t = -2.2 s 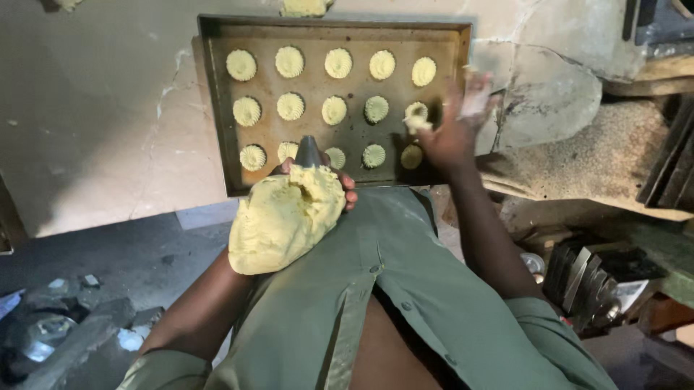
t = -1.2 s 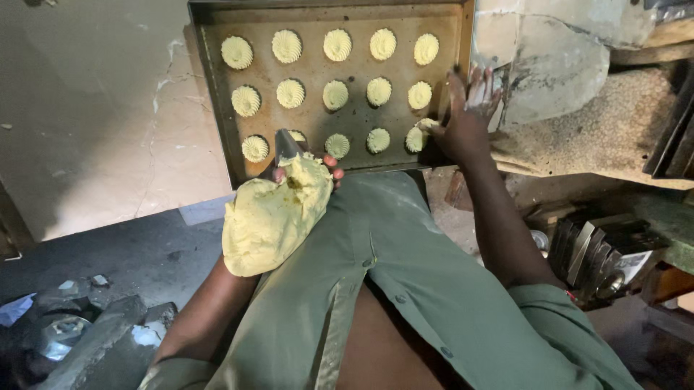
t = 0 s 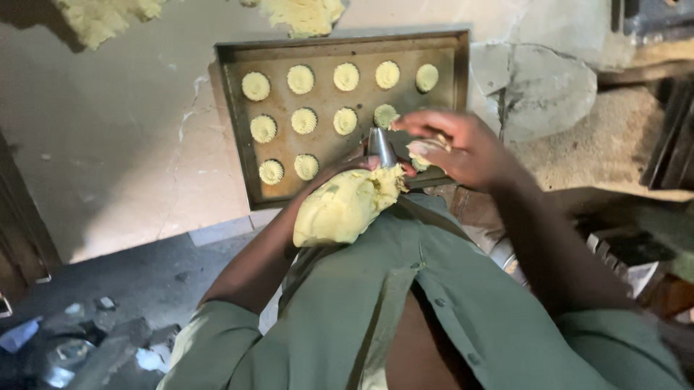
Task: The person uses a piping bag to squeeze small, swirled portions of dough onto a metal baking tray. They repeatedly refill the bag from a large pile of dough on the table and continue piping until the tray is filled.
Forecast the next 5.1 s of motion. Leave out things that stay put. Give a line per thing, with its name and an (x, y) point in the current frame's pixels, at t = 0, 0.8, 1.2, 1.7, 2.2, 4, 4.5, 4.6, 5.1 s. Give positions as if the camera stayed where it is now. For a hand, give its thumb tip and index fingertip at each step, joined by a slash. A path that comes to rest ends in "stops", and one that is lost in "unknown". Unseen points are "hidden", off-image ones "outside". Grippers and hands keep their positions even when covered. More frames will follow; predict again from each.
yellow dough lump with metal piping nozzle: (345, 204) (462, 202) (409, 207) (356, 226) (419, 284) (157, 284) (165, 303) (183, 293) (337, 252)
metal baking tray: (345, 119) (345, 119) (345, 119) (388, 168) (411, 274) hidden hidden hidden hidden
left hand: (373, 142)/(405, 148) (475, 157)/(511, 174) (422, 157)/(460, 175) (389, 192)/(412, 222) (442, 257)/(445, 278) (115, 248)/(171, 236) (120, 276)/(151, 261) (141, 261)/(166, 247) (306, 219)/(339, 198)
right hand: (413, 151)/(397, 121) (492, 190)/(453, 112) (481, 108)/(488, 103) (430, 244)/(436, 243) (403, 313)/(399, 310) unknown

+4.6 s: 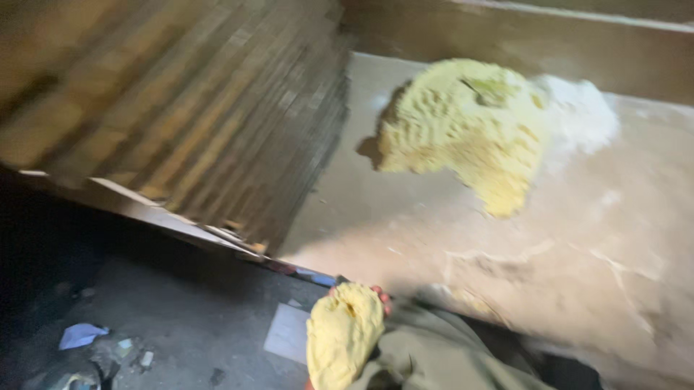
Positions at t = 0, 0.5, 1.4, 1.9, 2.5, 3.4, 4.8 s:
yellow dough lump with metal piping nozzle: (345, 334) (499, 374) (494, 324) (535, 311) (528, 327) (534, 382) (564, 317)
metal baking tray: hidden (679, 231) (553, 290) stops
left hand: (338, 290)/(364, 288) (479, 327)/(516, 322) (499, 292)/(523, 301) (524, 281)/(543, 286) (514, 300)/(528, 301) (506, 353)/(512, 355) (554, 288)/(572, 298)

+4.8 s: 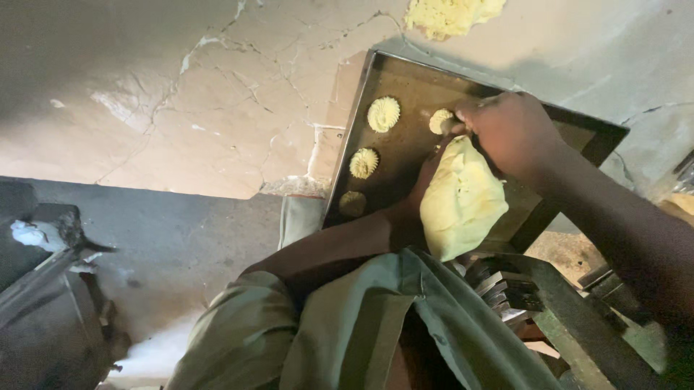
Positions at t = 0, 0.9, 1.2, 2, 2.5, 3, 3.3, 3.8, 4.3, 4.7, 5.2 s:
yellow dough lump with metal piping nozzle: (460, 197) (413, 246) (419, 257) (446, 246) (486, 219) (462, 240) (459, 252) (441, 267) (479, 259) (490, 233) (515, 217)
left hand: (469, 153)/(485, 169) (418, 211)/(436, 228) (416, 218)/(435, 233) (464, 191)/(472, 212) (499, 154)/(513, 172) (470, 191)/(484, 208) (466, 198)/(480, 214) (435, 217)/(451, 229) (479, 206)/(501, 205) (518, 179)/(526, 197) (528, 167)/(543, 183)
right hand: (461, 136)/(465, 123) (442, 227)/(425, 194) (410, 199)/(410, 192) (482, 201)/(483, 181) (506, 161)/(499, 145) (476, 177)/(467, 161) (477, 195)/(469, 180) (432, 214)/(439, 200) (533, 284)/(531, 255) (524, 217)/(523, 199) (531, 154)/(542, 144)

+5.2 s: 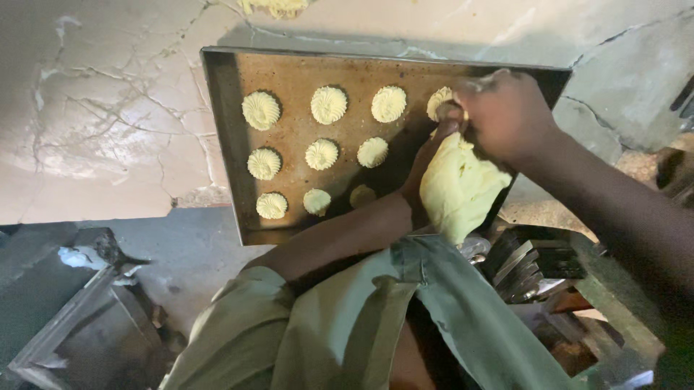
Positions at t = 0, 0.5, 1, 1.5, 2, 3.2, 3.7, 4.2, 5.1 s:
yellow dough lump with metal piping nozzle: (460, 186) (449, 217) (432, 253) (452, 254) (473, 218) (480, 233) (469, 246) (462, 241) (336, 236)
left hand: (467, 128)/(487, 143) (454, 165)/(475, 179) (429, 202)/(451, 211) (445, 189)/(472, 195) (495, 165)/(516, 185) (485, 174)/(509, 192) (460, 203)/(482, 220) (478, 195)/(497, 193) (364, 185)/(406, 198)
right hand: (465, 112)/(476, 98) (436, 156)/(440, 141) (432, 201)/(431, 187) (476, 239)/(482, 198) (509, 180)/(501, 159) (505, 198)/(492, 171) (456, 194)/(464, 178) (506, 290)/(529, 243) (381, 311)/(402, 255)

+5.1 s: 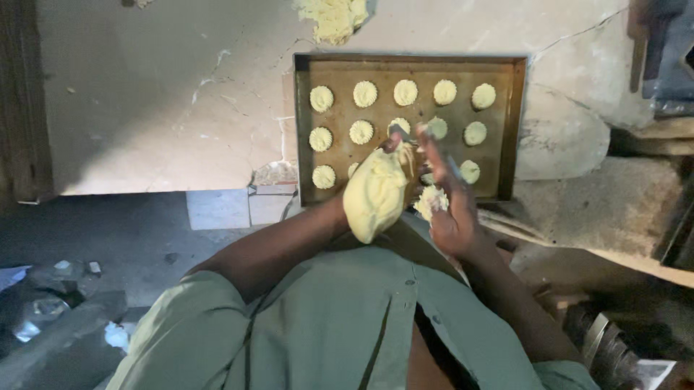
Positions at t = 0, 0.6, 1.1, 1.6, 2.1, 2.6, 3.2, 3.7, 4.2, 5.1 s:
yellow dough lump with metal piping nozzle: (377, 193) (369, 194) (426, 216) (425, 215) (325, 212) (335, 245) (409, 328) (414, 342) (312, 296) (131, 246)
metal baking tray: (406, 130) (406, 130) (406, 130) (406, 130) (398, 128) (376, 193) (337, 313) (362, 305) stops
left hand: (395, 140)/(429, 153) (406, 158)/(432, 186) (453, 177)/(463, 180) (458, 182)/(476, 199) (375, 191)/(385, 214) (380, 251)/(387, 253) (434, 333)/(417, 321) (440, 336)/(422, 322) (343, 273)/(360, 282) (101, 206)/(133, 194)
right hand: (417, 191)/(425, 133) (431, 176)/(438, 154) (473, 145)/(459, 134) (489, 202)/(511, 134) (493, 150)/(522, 151) (395, 299)/(406, 296) (379, 370)/(377, 359) (425, 289)/(419, 284) (410, 266)/(406, 269) unknown

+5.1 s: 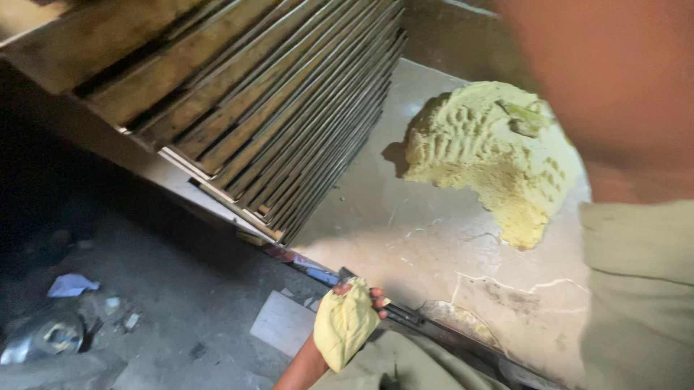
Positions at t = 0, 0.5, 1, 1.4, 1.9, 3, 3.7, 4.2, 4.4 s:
yellow dough lump with metal piping nozzle: (346, 323) (340, 317) (403, 319) (518, 370) (512, 367) (535, 337) (522, 383) outside outside
metal baking tray: hidden hidden (682, 271) (582, 334) (544, 336) (549, 317) stops
left hand: (350, 284)/(372, 288) (339, 284)/(360, 282) (398, 284)/(420, 288) (508, 336)/(524, 329) (513, 329)/(529, 336) (510, 297)/(526, 303) (503, 333)/(520, 343) (503, 379)/(507, 382) (513, 375)/(524, 377)

